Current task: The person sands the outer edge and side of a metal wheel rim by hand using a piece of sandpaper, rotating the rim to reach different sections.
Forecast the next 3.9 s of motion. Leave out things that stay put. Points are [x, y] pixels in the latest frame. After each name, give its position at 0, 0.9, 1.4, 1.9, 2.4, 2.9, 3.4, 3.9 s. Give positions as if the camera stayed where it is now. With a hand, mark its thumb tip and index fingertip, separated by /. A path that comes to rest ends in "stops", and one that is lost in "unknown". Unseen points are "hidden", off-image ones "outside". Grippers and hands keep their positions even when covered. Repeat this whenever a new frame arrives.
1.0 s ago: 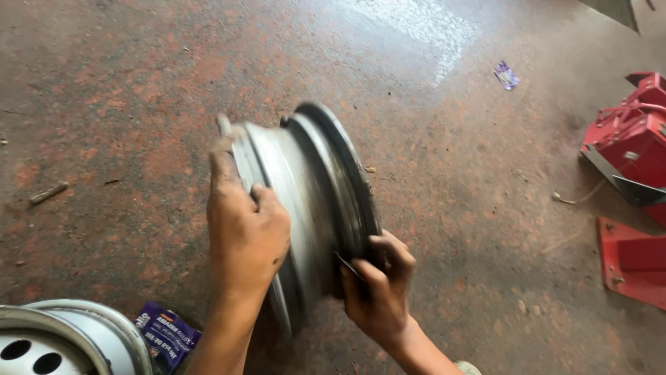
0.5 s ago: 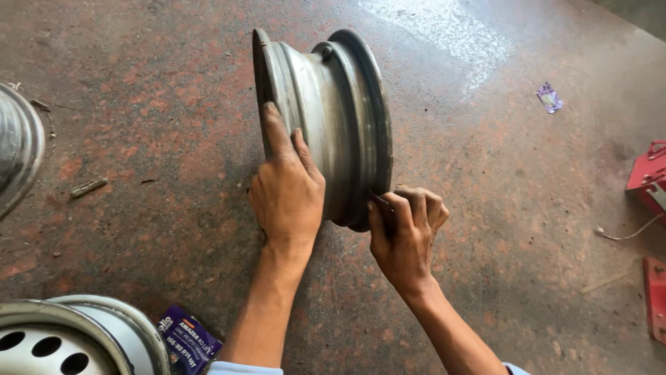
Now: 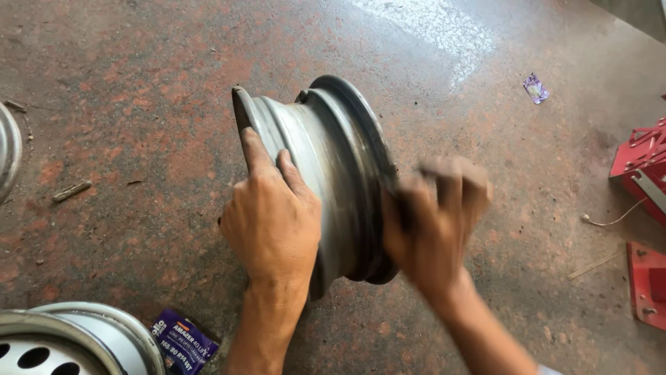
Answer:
silver metal wheel rim: [317, 185] [320, 195] [321, 211] [324, 208] [315, 212] [330, 239] [334, 279] [326, 216]
small dark piece of sandpaper: [398, 200] [404, 195] [396, 233] [389, 183] [384, 236] [394, 206] [397, 333] [392, 262]
left hand: [284, 153]/[243, 127] [291, 167]/[252, 141] [285, 180]/[246, 149] [288, 176]/[252, 146] [283, 210]/[247, 183] [301, 294]/[267, 266] [302, 200]/[283, 199] [285, 179]/[266, 169]
right hand: [384, 185]/[399, 192] [394, 182]/[408, 179] [377, 219]/[395, 219] [390, 193]/[402, 190] [372, 224]/[382, 215] [376, 201]/[393, 194] [388, 319]/[402, 312] [383, 241]/[392, 235]

